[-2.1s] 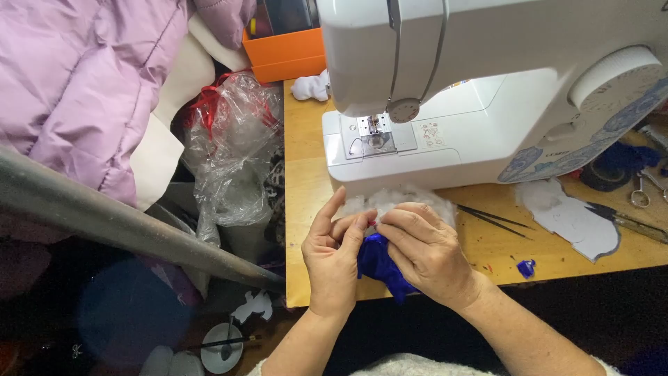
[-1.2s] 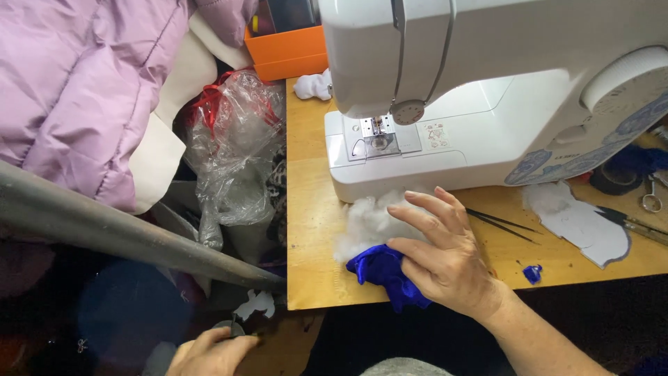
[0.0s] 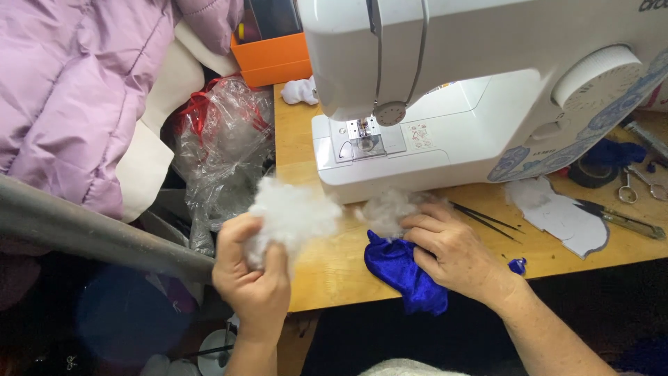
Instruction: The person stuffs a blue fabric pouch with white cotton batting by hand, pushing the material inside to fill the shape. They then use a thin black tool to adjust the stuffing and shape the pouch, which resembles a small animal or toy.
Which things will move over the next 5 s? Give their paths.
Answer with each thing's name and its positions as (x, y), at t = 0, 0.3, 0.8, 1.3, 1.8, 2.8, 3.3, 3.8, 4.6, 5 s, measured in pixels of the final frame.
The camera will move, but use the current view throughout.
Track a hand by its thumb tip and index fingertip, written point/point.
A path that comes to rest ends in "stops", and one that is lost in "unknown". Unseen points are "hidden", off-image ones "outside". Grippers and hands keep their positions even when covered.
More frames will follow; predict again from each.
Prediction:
blue velvet animal-shaped pouch: (403, 272) (409, 278) (508, 263) (543, 255) (532, 241) (503, 218) (501, 213) (492, 211) (495, 214) (479, 206)
large wad of white batting: (291, 216) (291, 245) (366, 322) outside (631, 358) (580, 298) (527, 285) (525, 263) (505, 283) (494, 271)
left hand: (272, 242)/(265, 225) (277, 251)/(244, 202) (327, 294)/(327, 247) (549, 334)/(557, 286) (534, 290)/(531, 277) (476, 266)/(500, 255) (478, 258)/(482, 245) (468, 236)/(472, 228) (474, 240)/(474, 222) (451, 233)/(451, 209)
right hand: (413, 243)/(408, 243) (438, 259)/(416, 264) (547, 266)/(552, 247) (576, 292)/(565, 266) (544, 293)/(531, 266) (519, 243)/(515, 226) (496, 246)/(496, 238) (488, 250)/(483, 242) (488, 247)/(488, 241) (476, 241)/(481, 234)

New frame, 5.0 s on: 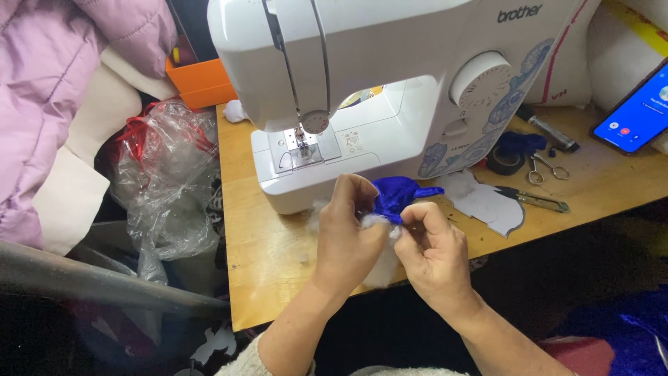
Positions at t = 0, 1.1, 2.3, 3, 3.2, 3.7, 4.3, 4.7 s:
blue velvet animal-shaped pouch: (397, 196) (414, 192) (430, 189) (427, 185) (424, 187) (405, 196) (422, 186) (403, 191)
large wad of white batting: (382, 242) (396, 257) (398, 214) (401, 229) (401, 233) (391, 235) (411, 237) (387, 233)
left hand: (376, 224)/(372, 201) (382, 220)/(386, 210) (394, 219)/(388, 249) (388, 238)/(406, 212) (408, 225)/(415, 219) (392, 204)/(382, 182) (407, 236)/(405, 207) (400, 217)/(374, 195)
right hand: (399, 229)/(403, 222) (418, 230)/(413, 222) (402, 228)/(409, 228) (424, 226)/(423, 218) (422, 225)/(421, 217) (407, 236)/(407, 233) (422, 232)/(422, 220) (405, 246)/(405, 241)

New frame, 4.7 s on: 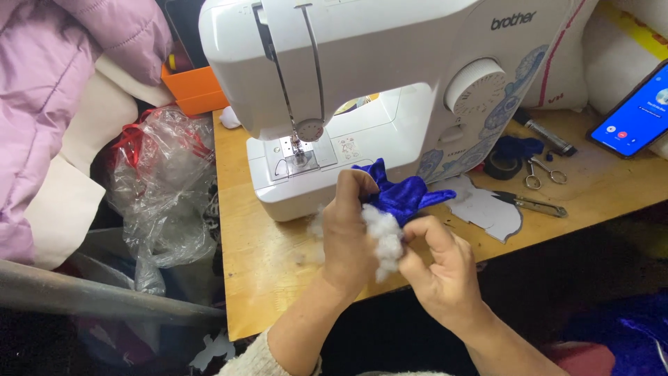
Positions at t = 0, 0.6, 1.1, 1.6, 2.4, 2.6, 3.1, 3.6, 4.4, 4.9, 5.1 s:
blue velvet animal-shaped pouch: (400, 195) (417, 194) (431, 192) (396, 205) (430, 186) (443, 188) (422, 200) (422, 199) (431, 194) stops
large wad of white batting: (383, 238) (406, 248) (408, 238) (382, 256) (417, 213) (419, 217) (391, 220) (396, 231) (414, 225) (413, 214) (424, 213)
left hand: (396, 222)/(370, 200) (397, 229)/(393, 225) (398, 241)/(407, 187) (384, 213)/(367, 215) (407, 221)/(413, 222) (407, 237)/(414, 234) (392, 207)/(381, 199) (417, 239)/(410, 227) (403, 241)/(421, 214) (412, 215)/(394, 206) (415, 210)/(418, 212)
right hand: (401, 250)/(402, 246) (427, 234)/(425, 229) (439, 224)/(436, 221) (399, 255)/(398, 253) (421, 229)/(424, 225) (435, 233)/(434, 231) (407, 248)/(404, 246) (406, 245)/(407, 243) (427, 234)/(425, 234) (426, 236)/(427, 240) (428, 231)/(428, 234)

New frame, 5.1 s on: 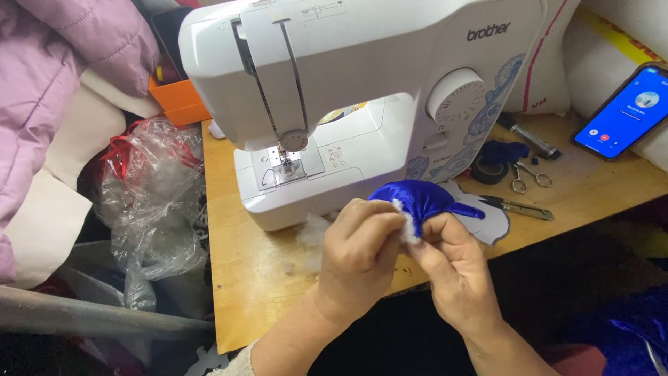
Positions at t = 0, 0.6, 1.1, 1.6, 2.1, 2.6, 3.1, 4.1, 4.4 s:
blue velvet animal-shaped pouch: (417, 201) (448, 188) (514, 187) (456, 193) (419, 205) (410, 207) (403, 206) (405, 197) (389, 206)
loose wad of white batting: (313, 236) (313, 236) (313, 236) (313, 236) (313, 236) (313, 236) (313, 236) (337, 253) (317, 250)
small tuft of white batting: hidden hidden (432, 191) (422, 216) (417, 253) (406, 246) (394, 238) hidden hidden
left hand: (397, 220)/(400, 222) (418, 237)/(443, 228) (415, 213)/(428, 195) (416, 220)/(410, 193) (425, 241)/(406, 237) (397, 230)/(406, 206) (389, 233)/(388, 226) (351, 269)/(353, 243) (327, 250)/(317, 222)
right hand: (412, 240)/(413, 242) (471, 225)/(471, 220) (562, 224)/(564, 215) (485, 218)/(482, 212) (432, 239)/(428, 242) (422, 235)/(419, 240) (412, 239)/(408, 239) (439, 219)/(436, 218) (410, 225)/(410, 229)

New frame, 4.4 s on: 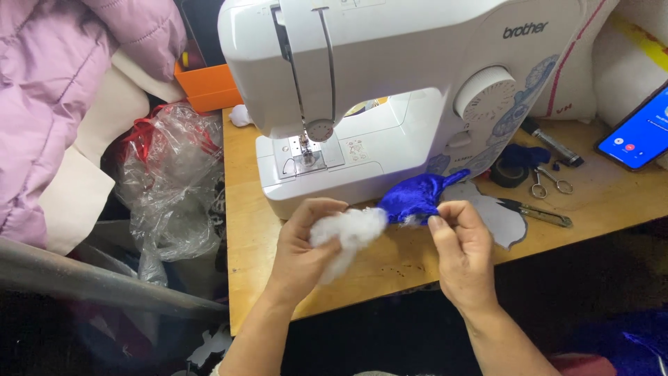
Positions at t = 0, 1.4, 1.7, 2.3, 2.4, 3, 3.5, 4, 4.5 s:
blue velvet animal-shaped pouch: (414, 198) (404, 205) (397, 207) (389, 212) (410, 198) (388, 202) (369, 210) (379, 195) (381, 214)
loose wad of white batting: (347, 234) (383, 232) (381, 243) (368, 254) (373, 242) (367, 255) (351, 262) (382, 245) (366, 252)
left hand: (351, 238)/(342, 210) (386, 253)/(392, 244) (379, 235)/(371, 246) (385, 220)/(370, 211) (394, 241)/(388, 199) (377, 245)/(372, 222) (350, 240)/(341, 237) (385, 270)/(394, 243) (364, 260)/(365, 232)
right hand: (435, 218)/(434, 222) (408, 235)/(405, 241) (400, 243)/(401, 249) (391, 250)/(390, 251) (414, 233)/(412, 235) (399, 241)/(386, 241) (378, 265)/(377, 270) (409, 242)/(402, 240) (386, 253)/(386, 260)

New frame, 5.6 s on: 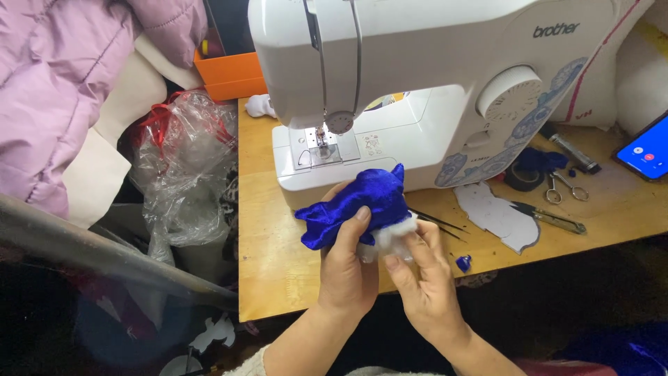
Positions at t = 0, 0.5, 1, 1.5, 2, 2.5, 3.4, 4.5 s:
blue velvet animal-shaped pouch: (357, 207) (374, 217) (391, 226) (366, 212) (377, 228) (374, 221) (387, 223) (362, 216)
loose wad of white batting: (390, 239) (409, 236) (433, 240) (397, 234) (411, 236) (411, 236) (420, 259) (387, 263)
left hand: (364, 211)/(349, 185) (379, 220)/(376, 205) (394, 233)/(389, 221) (364, 199)/(361, 184) (390, 226)/(378, 227) (387, 222)/(372, 222) (382, 274)/(369, 168) (362, 203)/(387, 208)
right hand: (391, 258)/(385, 226) (415, 233)/(399, 208) (430, 219)/(445, 219) (399, 251)/(391, 231) (406, 231)/(388, 238) (405, 245)/(399, 227) (416, 238)/(403, 242) (375, 281)/(370, 263)

